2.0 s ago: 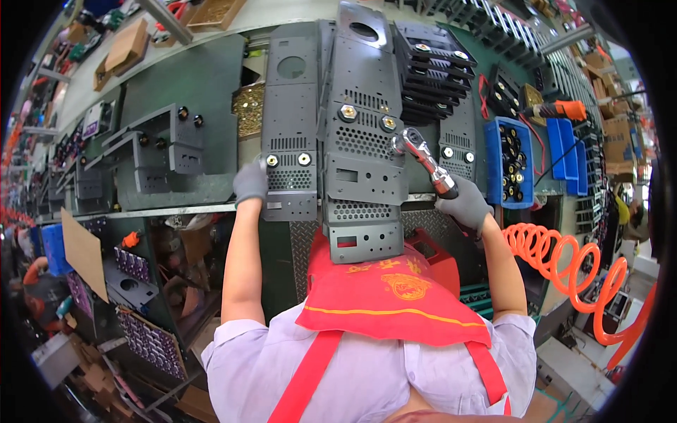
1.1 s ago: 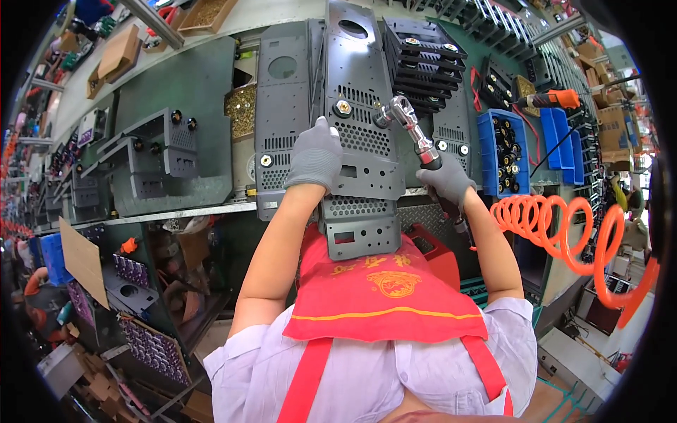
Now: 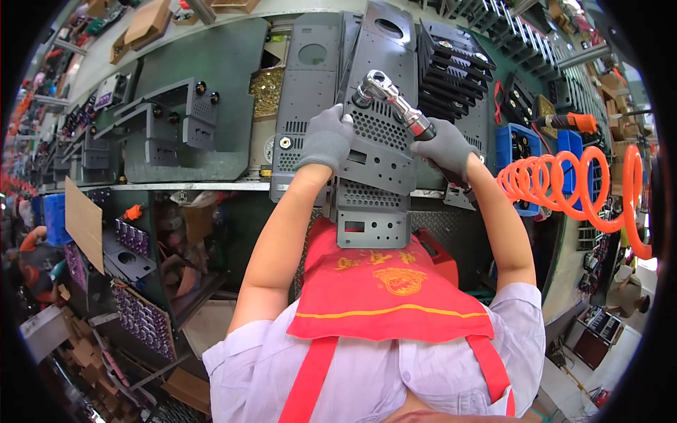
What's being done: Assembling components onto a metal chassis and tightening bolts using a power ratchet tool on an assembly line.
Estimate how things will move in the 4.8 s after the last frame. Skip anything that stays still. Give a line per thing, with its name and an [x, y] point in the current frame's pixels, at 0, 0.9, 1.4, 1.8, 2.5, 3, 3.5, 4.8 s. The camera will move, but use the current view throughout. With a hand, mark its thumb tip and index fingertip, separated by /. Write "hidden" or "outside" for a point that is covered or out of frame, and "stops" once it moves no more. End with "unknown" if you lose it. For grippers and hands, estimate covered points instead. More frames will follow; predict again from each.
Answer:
pneumatic ratchet wrench: [417, 123] [415, 123] [424, 113] [439, 119] [446, 125] [441, 131] [441, 137] [442, 125]
orange coiled air hose: [566, 185] [570, 193] [574, 187] [566, 216] [563, 222] [556, 233] [558, 239] [575, 224]
gray perforated chassis plate: [380, 97] [381, 98] [379, 89] [281, 86] [306, 103] stops
left hand: [346, 112]/[341, 110] [348, 111]/[343, 116] [339, 101]/[333, 99] [227, 135]/[225, 117] [295, 107]/[286, 108] [347, 100]/[338, 101] [348, 99]/[341, 102] [346, 96]/[336, 96]
right hand: [417, 149]/[420, 142] [412, 151]/[419, 145] [421, 141]/[424, 134] [430, 141]/[434, 137] [438, 144]/[442, 139] [435, 150]/[441, 145] [434, 156]/[440, 152] [431, 146]/[438, 141]

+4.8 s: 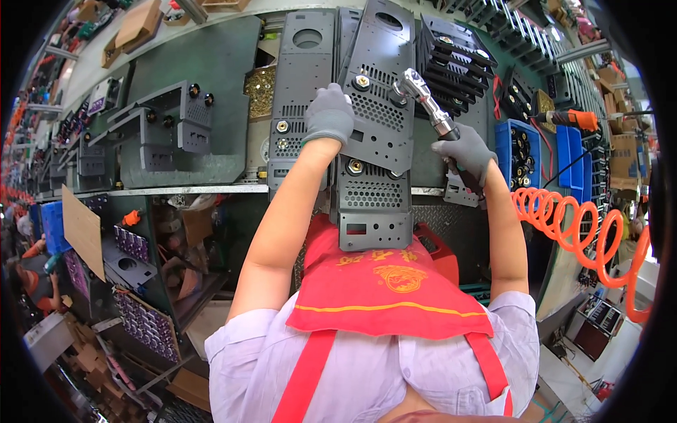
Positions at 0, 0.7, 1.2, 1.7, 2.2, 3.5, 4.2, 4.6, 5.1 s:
pneumatic ratchet wrench: [443, 124] [411, 109] [411, 107] [414, 100] [452, 123] [430, 119] [433, 124] [407, 102] [402, 100]
orange coiled air hose: [577, 225] [565, 195] [564, 193] [565, 175] [566, 232] [554, 229] [560, 224] [561, 190] [559, 188]
gray perforated chassis plate: [380, 85] [380, 79] [381, 79] [382, 75] [269, 80] [299, 111] stops
left hand: [345, 95]/[335, 96] [348, 97]/[337, 99] [348, 97]/[339, 98] [349, 82]/[341, 84] [220, 130]/[218, 126] [341, 87]/[329, 94] [343, 92]/[333, 99] [342, 95]/[326, 95] [343, 96]/[320, 99]
right hand: [433, 146]/[439, 140] [406, 132]/[413, 127] [409, 130]/[416, 127] [412, 125]/[416, 119] [442, 144]/[445, 140] [427, 139]/[432, 136] [429, 143]/[435, 141] [405, 124]/[412, 118] [402, 122]/[409, 119]

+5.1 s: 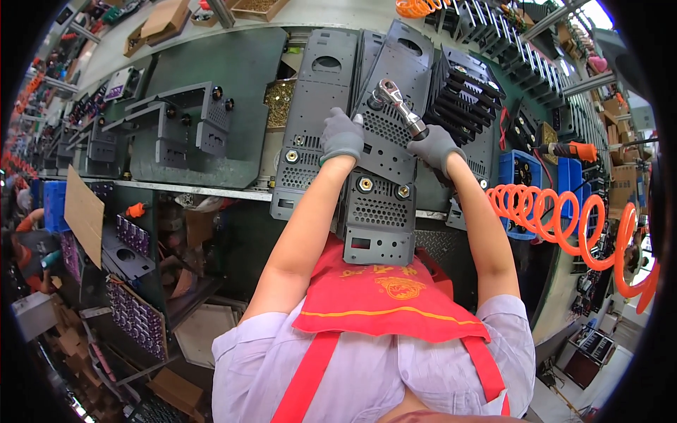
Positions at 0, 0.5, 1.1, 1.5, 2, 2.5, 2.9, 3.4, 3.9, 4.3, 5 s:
pneumatic ratchet wrench: [415, 126] [417, 128] [434, 116] [452, 142] [441, 142] [433, 131] [433, 135] [435, 137] [411, 135] stops
orange coiled air hose: [555, 215] [557, 220] [566, 212] [558, 257] [549, 258] [547, 246] [546, 254] [550, 247] [546, 233] [545, 239] [547, 229]
gray perforated chassis plate: [395, 99] [396, 102] [397, 91] [292, 91] [317, 126] [316, 117] stops
gray perforated chassis plate: hidden hidden hidden [397, 90] [397, 90] [395, 89] [395, 90] [391, 91] [391, 108] stops
left hand: [359, 116]/[337, 117] [361, 118]/[343, 116] [357, 93]/[348, 98] [250, 133]/[251, 131] [279, 164]/[268, 165] [366, 99]/[356, 96] [362, 100]/[356, 92] [363, 104]/[355, 93] [353, 124]/[346, 114] stops
right hand: [413, 147]/[419, 144] [414, 148]/[421, 144] [425, 143]/[430, 139] [440, 160]/[445, 161] [426, 157]/[432, 160] [427, 148]/[433, 150] [427, 150]/[432, 155] [429, 153]/[433, 155] [410, 153]/[416, 149] stops

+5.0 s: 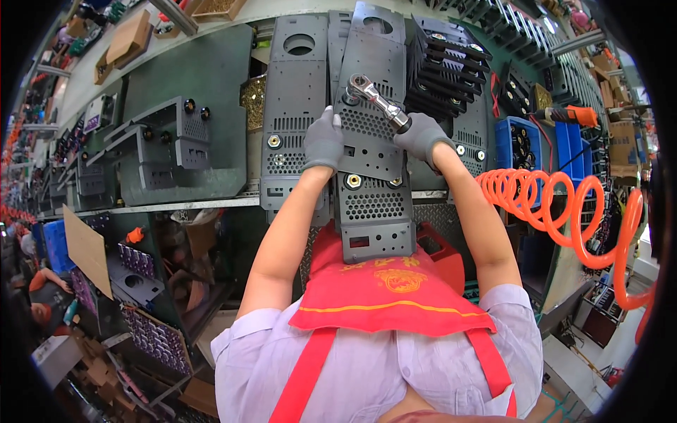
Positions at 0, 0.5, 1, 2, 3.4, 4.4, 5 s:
pneumatic ratchet wrench: [398, 117] [439, 161] [434, 205] [431, 204] [399, 192] [428, 180] [427, 193]
orange coiled air hose: [552, 204] [559, 256] [547, 294] [548, 281] [549, 245] [559, 262] [547, 277]
gray perforated chassis plate: [372, 91] [287, 110] [293, 135] [293, 135] [293, 135] hidden hidden
gray perforated chassis plate: [374, 195] [374, 195] [374, 195] [380, 160] [365, 150] [284, 125] [291, 124]
left hand: [337, 114]/[330, 108] [248, 160]/[244, 145] [264, 177]/[254, 180] [341, 210]/[331, 194] [336, 201]/[331, 198] [252, 173]/[251, 162] [323, 178]/[314, 163]
right hand: [399, 137]/[404, 133] [430, 187]/[433, 177] [435, 225]/[437, 212] [430, 219]/[436, 214] [402, 209]/[408, 201] [422, 206]/[427, 192] [426, 208]/[433, 200]

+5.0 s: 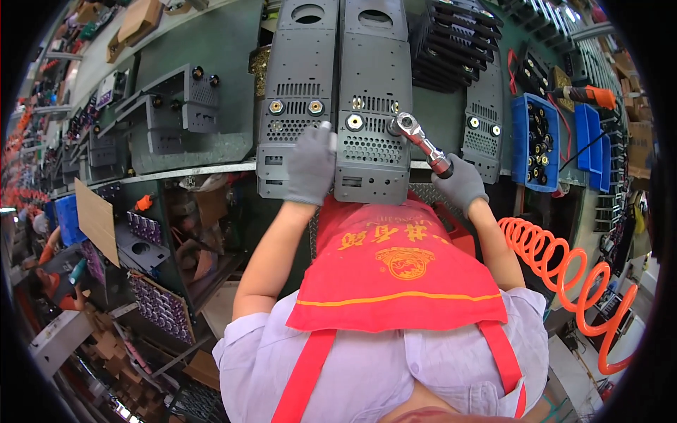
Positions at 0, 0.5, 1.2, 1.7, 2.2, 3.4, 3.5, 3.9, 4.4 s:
pneumatic ratchet wrench: [437, 161] [436, 161] [439, 155] [407, 140] [408, 142] [431, 135] [434, 136] [433, 139] [437, 141]
orange coiled air hose: [561, 262] [558, 261] [572, 252] [565, 220] [566, 223] [567, 240] stops
gray perforated chassis plate: [374, 100] [374, 101] [374, 101] [375, 98] [377, 99] [294, 113] stops
left hand: [327, 138]/[318, 124] [345, 157]/[334, 143] [343, 156]/[334, 145] [344, 147]/[336, 143] [344, 147]/[338, 138] [253, 166]/[250, 155] [258, 166]/[253, 157] [348, 132]/[333, 110] [349, 138]/[335, 127]
right hand: [435, 176]/[444, 168] [435, 174]/[443, 172] [435, 171]/[446, 165] [407, 157]/[416, 150] [408, 159]/[417, 152] [427, 159]/[433, 149] [429, 158]/[437, 150] [431, 153]/[440, 148] [434, 155]/[441, 150]

